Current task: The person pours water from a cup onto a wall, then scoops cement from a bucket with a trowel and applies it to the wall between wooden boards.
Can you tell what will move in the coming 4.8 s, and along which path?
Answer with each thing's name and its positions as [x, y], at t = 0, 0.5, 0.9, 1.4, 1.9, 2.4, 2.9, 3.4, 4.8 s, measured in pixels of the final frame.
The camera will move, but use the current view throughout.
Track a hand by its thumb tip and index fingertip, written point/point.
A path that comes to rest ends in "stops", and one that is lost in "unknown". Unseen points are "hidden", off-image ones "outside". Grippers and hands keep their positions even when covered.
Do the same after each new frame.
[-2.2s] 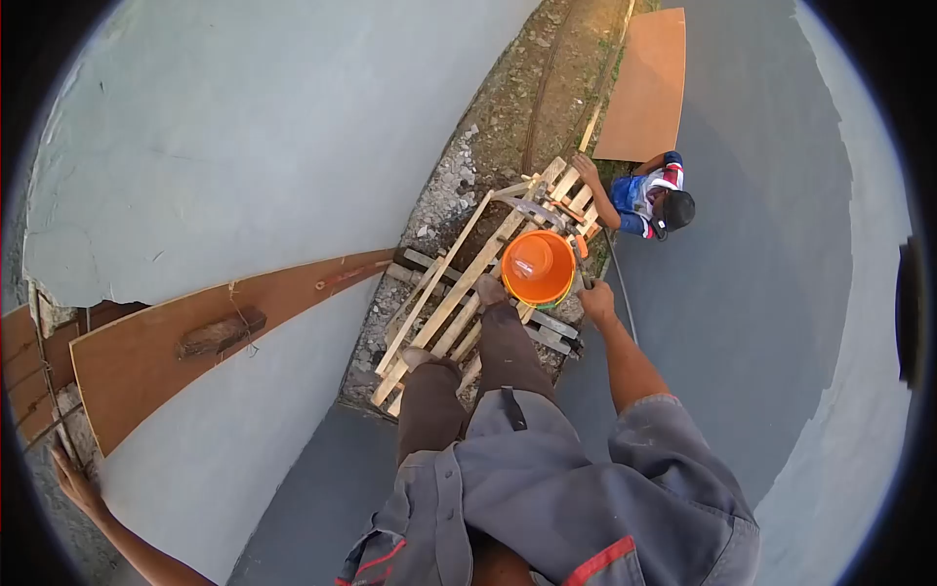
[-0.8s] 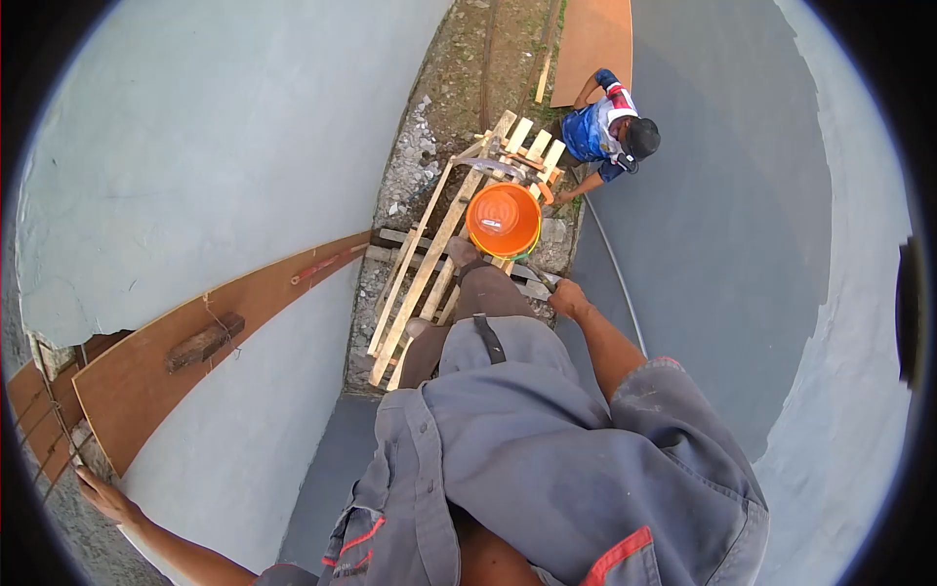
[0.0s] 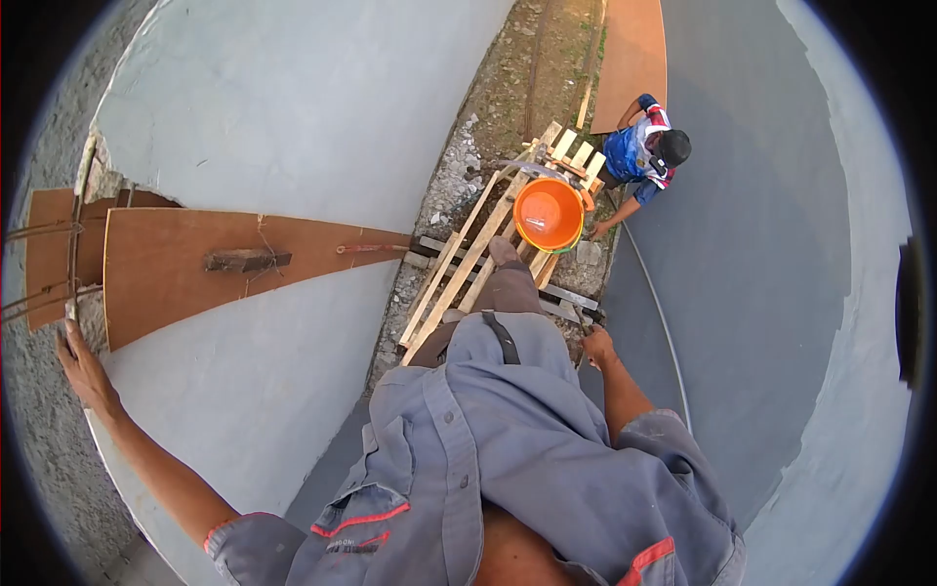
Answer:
claw hammer: [584, 324] [514, 221] [466, 249] [392, 297] [404, 359] [429, 361] stops
left hand: [68, 323]/[56, 330] [68, 337]/[55, 351] [243, 377]/[168, 262] [397, 310]/[391, 313] [412, 348]/[418, 346] [440, 360]/[434, 367] [440, 359]/[433, 366] [456, 350]/[442, 350] [452, 351]/[435, 344]
right hand: [577, 341]/[586, 332] [528, 240]/[523, 217] [513, 217]/[494, 198] [440, 283]/[418, 267] [442, 354]/[421, 335] [512, 288]/[490, 271] [510, 289]/[491, 270] [502, 259]/[500, 243] [567, 225]/[572, 221]

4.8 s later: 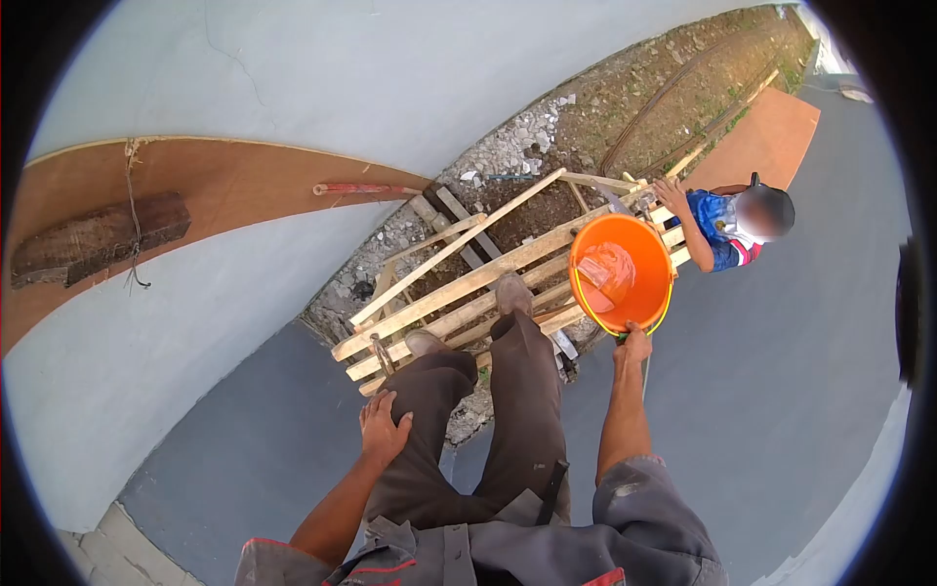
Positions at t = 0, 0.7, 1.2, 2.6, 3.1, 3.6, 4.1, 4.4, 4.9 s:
orange bucket with yellow handle: [621, 274] [383, 385] [260, 494] [315, 457] [274, 470] [254, 464] [258, 461] [257, 456] [235, 487]
clear plastic cup: [594, 272] [594, 272] [594, 272] [427, 221] [344, 149] hidden hidden hidden [287, 11]
left hand: [408, 416]/[391, 391] [344, 487]/[331, 464] [243, 555]/[226, 535] [270, 567]/[245, 525] [250, 581]/[223, 553] [254, 584]/[230, 556] [256, 570]/[229, 544] [259, 572]/[233, 543] outside/[207, 558]
right hand: [628, 321]/[636, 319] [552, 446]/[592, 396] [290, 445]/[262, 425] [335, 358]/[310, 338] unknown

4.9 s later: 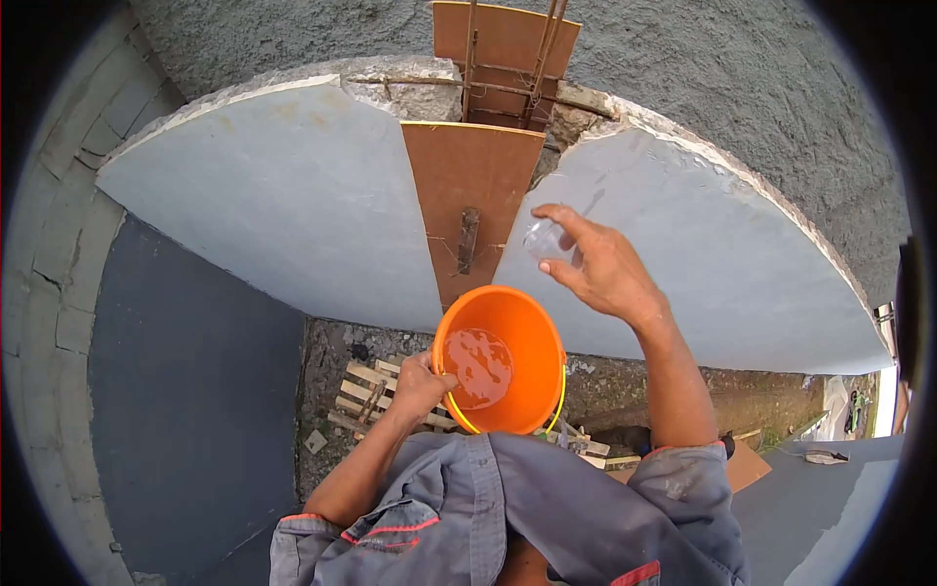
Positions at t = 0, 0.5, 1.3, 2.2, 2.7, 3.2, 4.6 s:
orange bucket with yellow handle: [499, 362] [540, 385] [524, 364] [522, 352] [531, 359] [514, 362] [528, 347]
clear plastic cup: [549, 243] [535, 387] [626, 108] [516, 354] [542, 320] [591, 91] [550, 275]
left hand: [456, 378]/[459, 363] [518, 396]/[509, 386] [485, 375]/[488, 359] [477, 364]/[481, 351] [480, 368]/[482, 356] [470, 373]/[473, 360] [477, 360]/[480, 349]
right hand: [547, 263]/[552, 220] [532, 374]/[534, 376] [627, 116]/[648, 112] [514, 337]/[527, 351] [539, 334]/[545, 326] [597, 100]/[619, 96] [547, 282]/[555, 277]

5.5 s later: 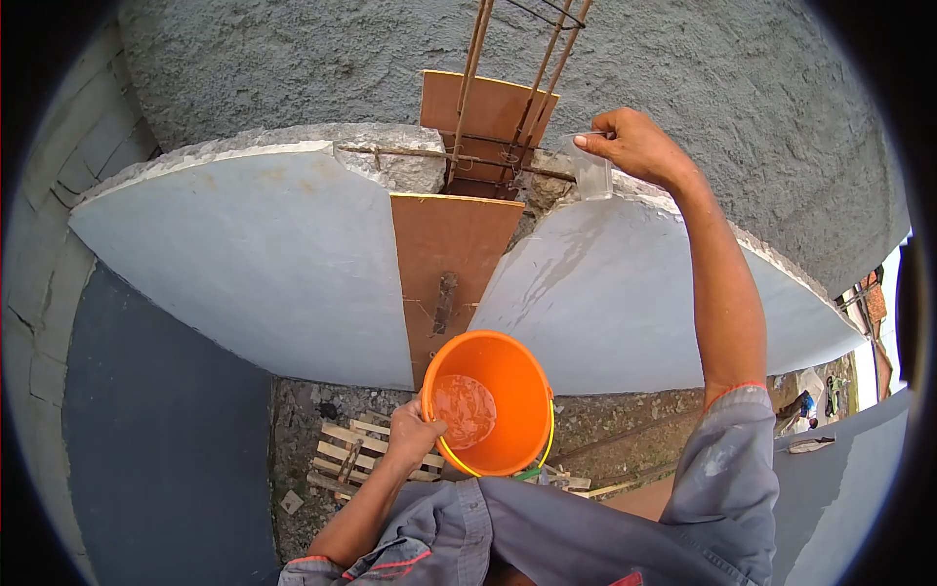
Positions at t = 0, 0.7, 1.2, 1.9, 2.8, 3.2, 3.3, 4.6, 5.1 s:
orange bucket with yellow handle: [488, 404] [486, 405] [486, 402] [485, 403] [487, 403] [489, 402] [490, 401] [416, 407] [387, 413]
clear plastic cup: [591, 167] [580, 163] [580, 160] [582, 166] [584, 166] [521, 280] [493, 358] [389, 144] [392, 150]
left hand: [445, 424]/[447, 408] [445, 423]/[445, 408] [444, 422]/[444, 407] [444, 421]/[443, 410] [445, 422]/[445, 412] [449, 421]/[449, 405] [451, 420]/[452, 403] [369, 423]/[368, 412] [344, 429]/[344, 419]
right hand: [579, 141]/[605, 148] [559, 133]/[600, 143] [561, 134]/[594, 140] [559, 140]/[594, 145] [555, 144]/[588, 138] [510, 254]/[536, 255] [484, 338]/[505, 334] [383, 116]/[412, 129] [391, 118]/[415, 138]

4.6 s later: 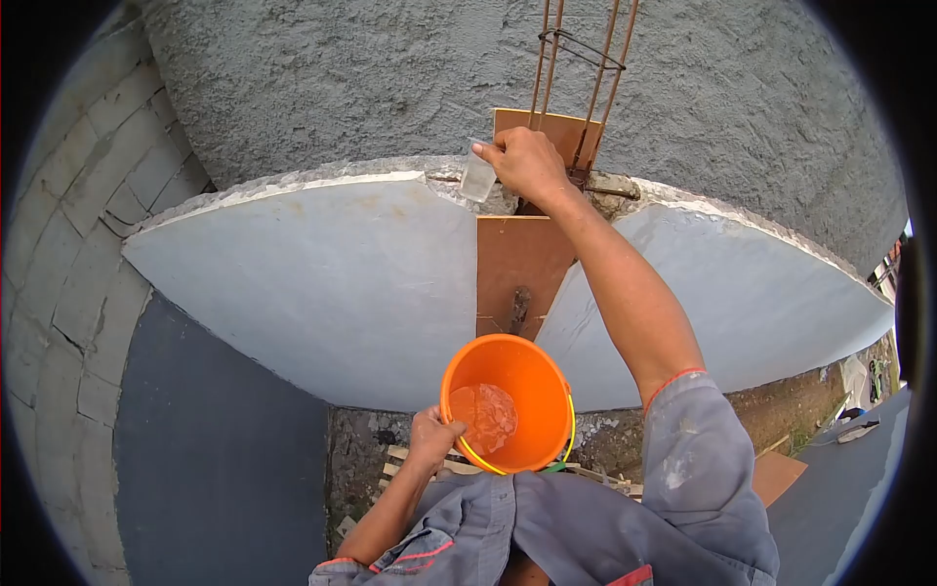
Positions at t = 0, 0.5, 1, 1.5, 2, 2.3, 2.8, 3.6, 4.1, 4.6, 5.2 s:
orange bucket with yellow handle: [507, 406] [481, 413] [469, 419] [470, 418] [471, 416] [471, 415] [476, 416] stops
clear plastic cup: [480, 173] [477, 179] [475, 168] [481, 159] [480, 162] [480, 161] [480, 155] [479, 150] [480, 145] [482, 138] [469, 330]
left hand: [464, 424]/[461, 415] [439, 432]/[439, 423] [428, 438]/[428, 427] unknown
right hand: [475, 149]/[496, 160] [476, 151]/[495, 167] [478, 138]/[496, 163] [488, 128]/[502, 154] [490, 129]/[506, 158] [494, 130]/[509, 160] [496, 125]/[511, 157] [499, 123]/[505, 154] [503, 120]/[507, 149] [510, 118]/[507, 148] [480, 303]/[488, 323]

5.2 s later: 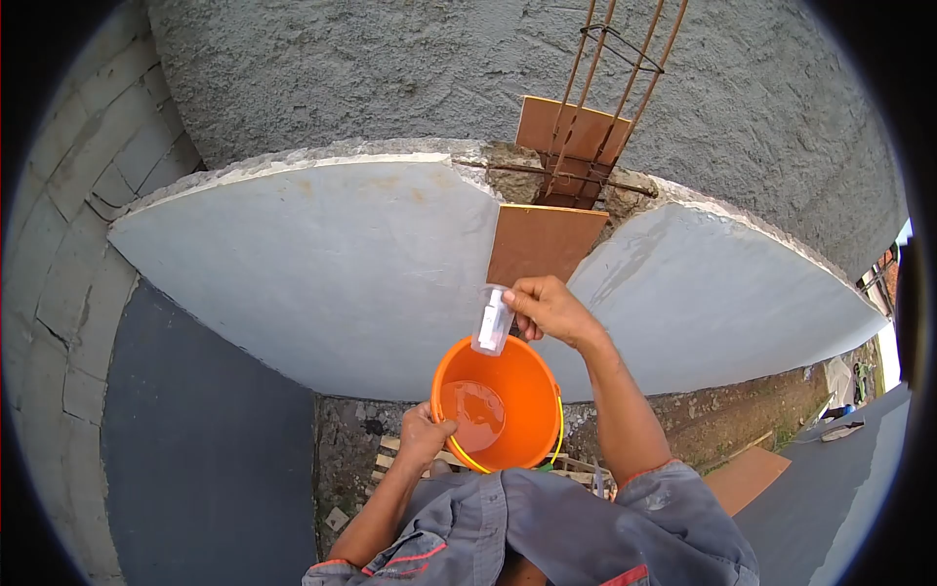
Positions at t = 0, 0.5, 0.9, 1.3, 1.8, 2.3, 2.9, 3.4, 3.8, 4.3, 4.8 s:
orange bucket with yellow handle: [496, 404] [550, 406] [564, 409] [553, 419] [525, 404] [495, 390] stops
clear plastic cup: [493, 321] [514, 428] [546, 392] [545, 386] [532, 347] [510, 162] [502, 145] [505, 144] [506, 143] [507, 137] [510, 135]
left hand: [455, 422]/[455, 411] [507, 415]/[507, 406] [536, 425]/[534, 420] [529, 434]/[529, 426] [492, 420]/[492, 415] [454, 410]/[453, 399] stops
right hand: [506, 294]/[512, 314] [507, 417]/[518, 424] [548, 401]/[551, 393] [552, 399]/[555, 392] [542, 354]/[549, 347] [518, 140]/[539, 155] [504, 117]/[530, 135] [510, 114]/[531, 131] [514, 114]/[532, 133] [515, 108]/[530, 125] [521, 107]/[536, 123]

